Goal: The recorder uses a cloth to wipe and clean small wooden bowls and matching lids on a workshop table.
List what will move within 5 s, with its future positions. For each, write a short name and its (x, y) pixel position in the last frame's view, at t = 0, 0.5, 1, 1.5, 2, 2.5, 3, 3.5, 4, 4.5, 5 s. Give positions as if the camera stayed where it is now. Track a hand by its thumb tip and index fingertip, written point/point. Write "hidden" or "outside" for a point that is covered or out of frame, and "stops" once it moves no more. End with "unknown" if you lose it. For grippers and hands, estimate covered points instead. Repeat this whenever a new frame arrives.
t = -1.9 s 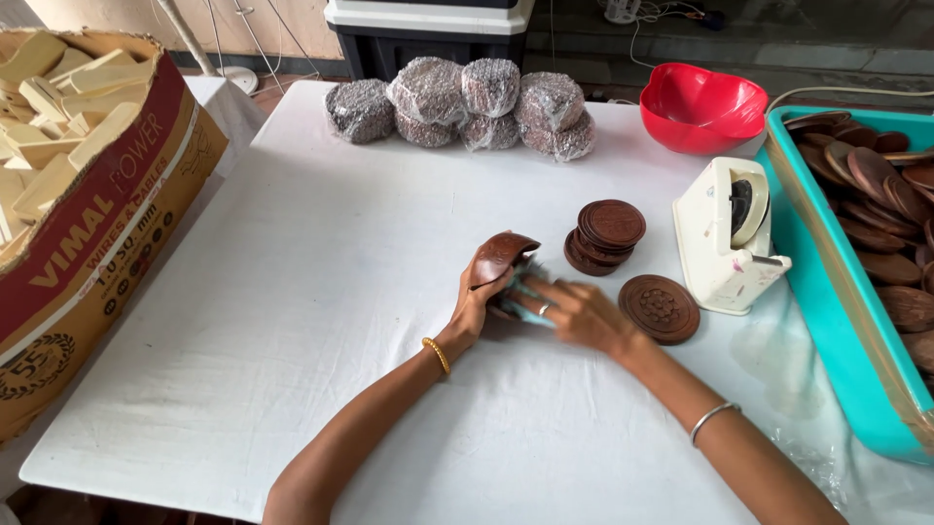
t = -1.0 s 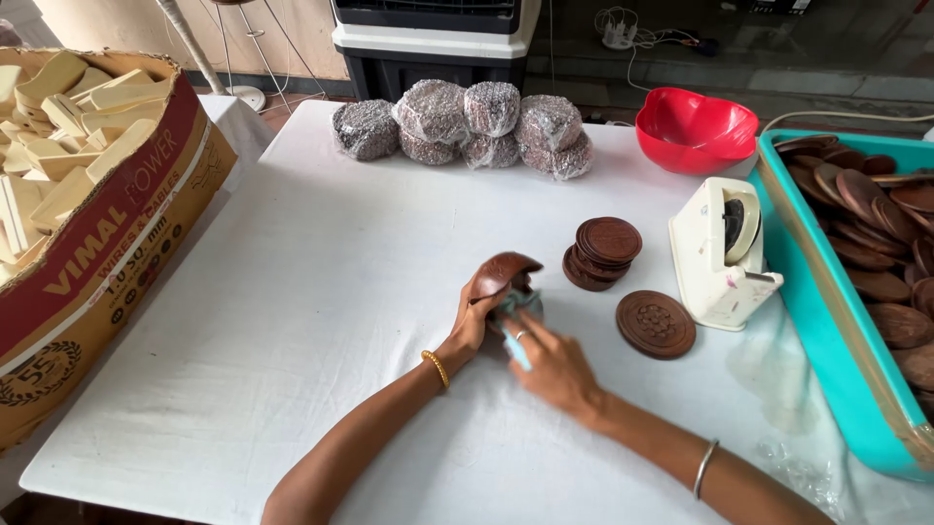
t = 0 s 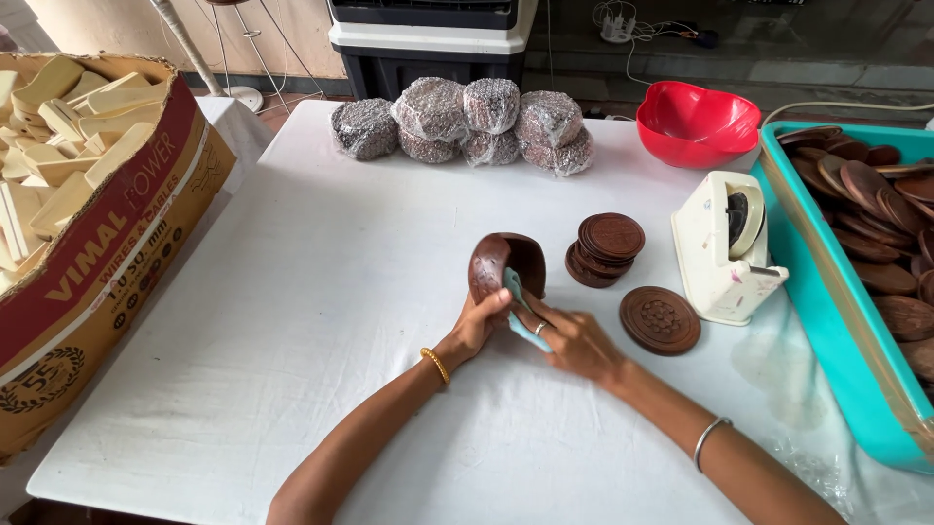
small carved wooden bowl: (504, 267) (492, 263) (511, 274) (509, 273) (499, 274) (529, 300) (530, 298) (530, 307) (527, 308) (509, 278) (516, 294)
light blue floral cloth: (522, 311) (522, 325) (547, 288) (539, 286) (536, 268) (548, 265) (575, 280) (535, 254) (536, 264) (568, 282) (540, 286)
left hand: (506, 299)/(510, 273) (493, 286)/(497, 270) (520, 299)/(519, 281) (518, 295)/(513, 291) (503, 287)/(511, 268) (540, 335)/(540, 275) (531, 330)/(532, 281) (554, 352)/(529, 260) (553, 342)/(514, 256) (544, 323)/(500, 236) (542, 332)/(497, 243)
right hand: (540, 323)/(519, 301) (527, 335)/(514, 307) (564, 306)/(532, 300) (547, 310)/(531, 293) (528, 319)/(516, 261) (551, 306)/(563, 252) (603, 261)/(583, 284) (566, 284)/(549, 248) (538, 295)/(534, 273) (589, 260)/(578, 248) (552, 294)/(545, 262)

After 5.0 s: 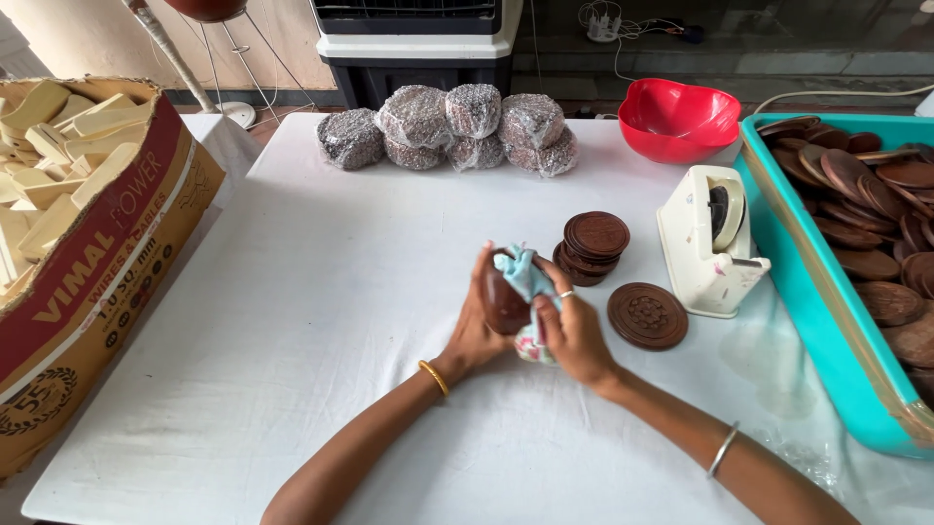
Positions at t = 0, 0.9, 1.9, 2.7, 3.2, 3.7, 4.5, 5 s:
light blue floral cloth: (528, 287) (533, 294) (541, 304) (533, 308) (541, 309) (528, 349) (530, 302) (542, 323)
left hand: (532, 333)/(484, 246) (524, 334)/(481, 240) (541, 356)/(503, 250) (525, 339)/(505, 249) (524, 330)/(513, 255) (522, 328)/(510, 255) (503, 308)/(521, 268) (521, 321)/(522, 264)
right hand: (540, 295)/(532, 263) (550, 287)/(536, 273) (549, 296)/(519, 301) (528, 329)/(522, 316) (537, 318)/(531, 308) (525, 335)/(528, 333) (533, 338)/(526, 335) (540, 320)/(535, 311)

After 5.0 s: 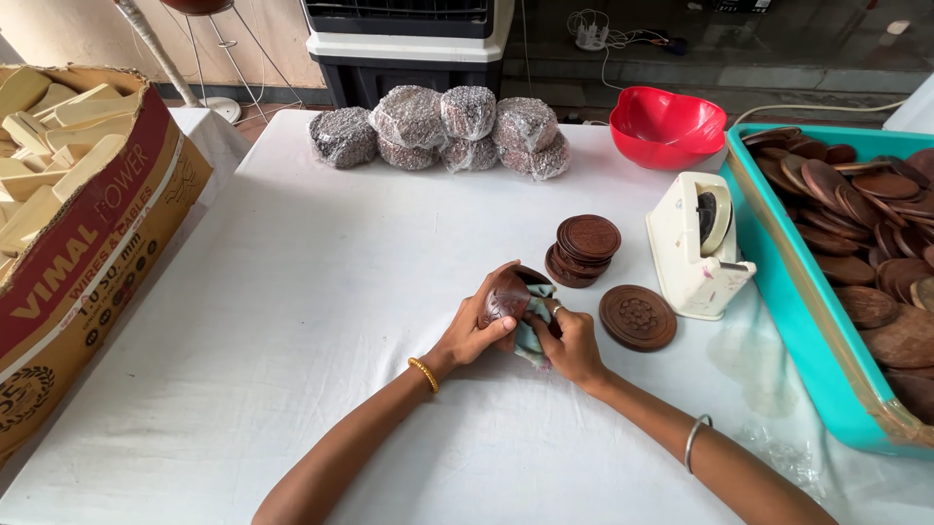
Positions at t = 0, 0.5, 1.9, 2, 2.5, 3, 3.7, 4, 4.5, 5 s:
small carved wooden bowl: (509, 299) (509, 311) (516, 296) (518, 296) (530, 301) (531, 301) (527, 307) (531, 309) (504, 282) (525, 306)
light blue floral cloth: (536, 321) (542, 288) (527, 328) (527, 328) (553, 318) (563, 306) (547, 326) (547, 342) (518, 291) (548, 319)
left hand: (516, 318)/(516, 262) (522, 341)/(515, 260) (528, 355)/(519, 273) (528, 353)/(519, 274) (529, 363)/(530, 276) (516, 343)/(528, 291) (522, 346)/(528, 281) (513, 346)/(529, 282) (526, 332)/(495, 254) (523, 351)/(523, 277)
right hand: (533, 318)/(528, 309) (532, 319)/(533, 310) (546, 333)/(526, 317) (538, 336)/(531, 328) (539, 329)/(538, 304) (529, 325)/(538, 290) (533, 324)/(547, 297) (531, 333)/(545, 331) (508, 348)/(496, 336) (519, 321)/(543, 272)

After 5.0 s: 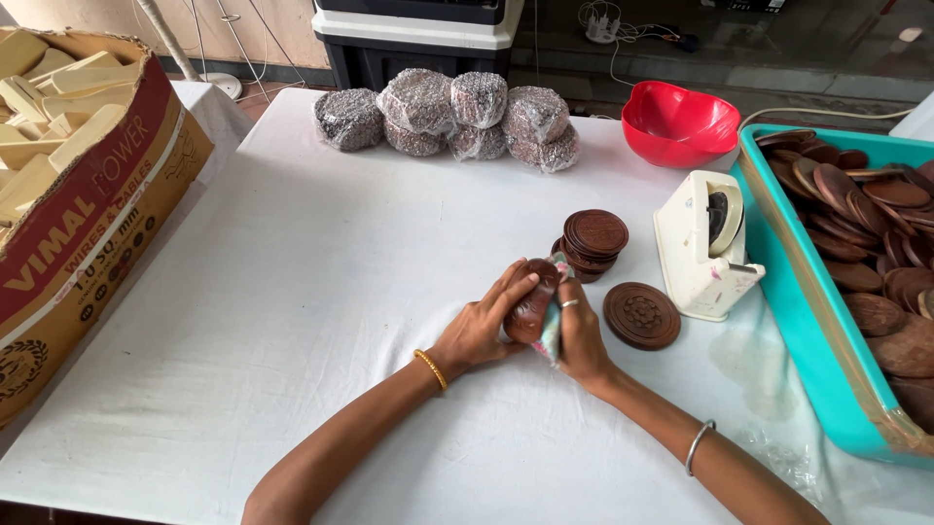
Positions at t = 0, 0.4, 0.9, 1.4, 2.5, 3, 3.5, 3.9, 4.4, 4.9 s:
small carved wooden bowl: (531, 302) (525, 306) (523, 312) (528, 309) (523, 310) (528, 306) (526, 308) (522, 298) (513, 270) (516, 252)
light blue floral cloth: (553, 316) (549, 322) (546, 336) (558, 327) (538, 306) (545, 318) (539, 310) (545, 303) (576, 296) (559, 362)
left hand: (526, 347)/(531, 272) (529, 356)/(536, 269) (530, 365)/(538, 276) (525, 354)/(538, 273) (526, 359)/(532, 271) (521, 348)/(535, 270) (528, 355)/(532, 269) (532, 347)/(524, 255) (526, 319)/(510, 262) (472, 275)/(472, 257)
right hand: (523, 317)/(551, 269) (523, 330)/(538, 285) (536, 324)/(539, 325) (546, 309)/(547, 284) (541, 322)/(537, 324) (537, 317)/(548, 302) (537, 329)/(530, 325) (542, 314)/(544, 289) (633, 262)/(587, 264) (586, 275)/(555, 318)

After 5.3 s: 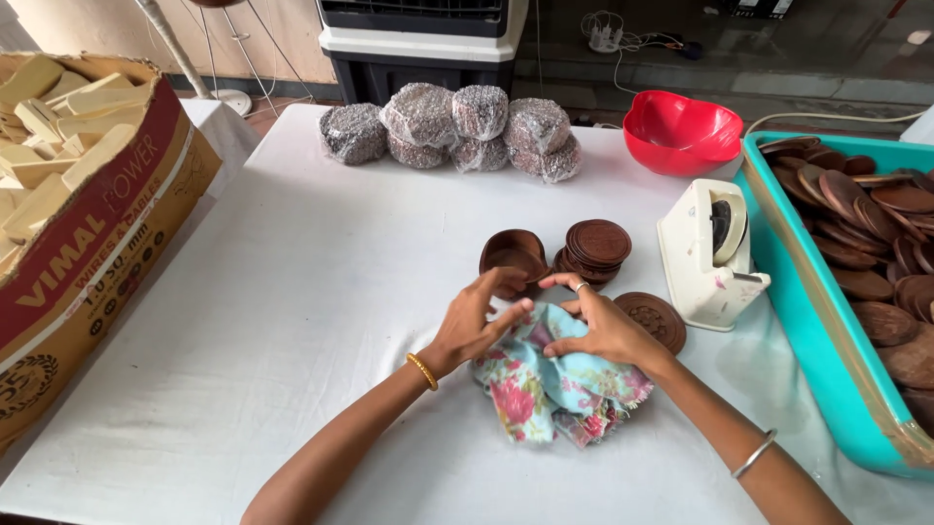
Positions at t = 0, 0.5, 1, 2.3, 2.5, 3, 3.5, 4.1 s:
light blue floral cloth: (558, 373) (532, 354) (541, 373) (525, 364) (524, 361) (540, 362) (559, 384) (583, 389)
left hand: (529, 301)/(519, 276) (527, 317)/(529, 310) (507, 341)/(502, 322) (472, 345)/(506, 302) (488, 335)/(512, 310) (518, 360)/(537, 307) (562, 371)/(561, 355) (465, 370)/(459, 356)
right hand: (544, 357)/(543, 288) (555, 378)/(565, 352) (568, 346)/(575, 321) (533, 381)/(528, 332) (503, 374)/(510, 327) (568, 303)/(561, 291) (590, 320)/(603, 295) (746, 330)/(790, 290)

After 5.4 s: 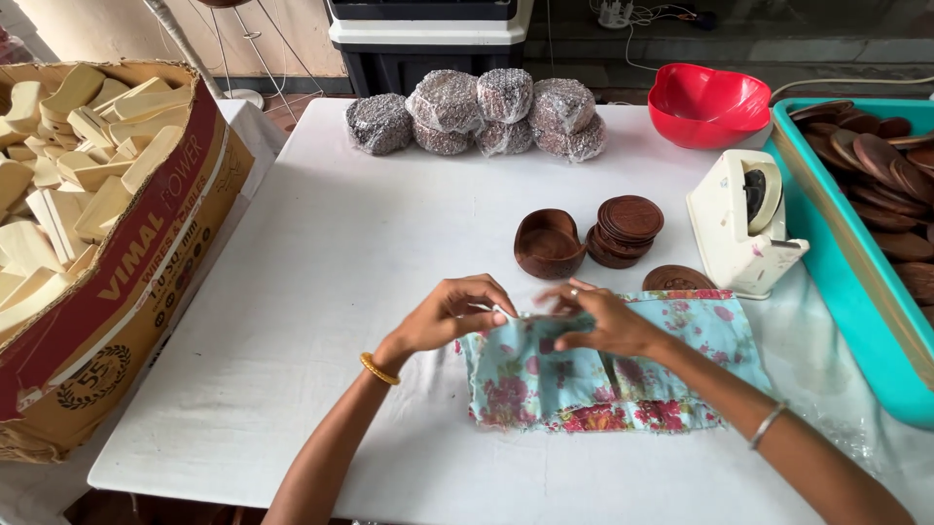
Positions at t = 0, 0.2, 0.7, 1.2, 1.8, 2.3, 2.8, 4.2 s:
light blue floral cloth: (613, 365) (613, 364) (616, 368) (617, 366) (609, 372) (608, 368) (617, 365) (582, 381)
left hand: (504, 321)/(514, 314) (514, 307)/(519, 306) (523, 322)/(525, 326) (515, 323)/(520, 322) (475, 317)/(476, 321) (457, 320)/(455, 324) (489, 323)/(471, 312) (538, 330)/(531, 302)
right hand: (554, 352)/(541, 301) (642, 351)/(643, 326) (705, 399)/(671, 317) (750, 364)/(748, 365) (734, 333)/(731, 331) (716, 319)/(725, 311) (750, 307)/(747, 306) (632, 352)/(632, 318)

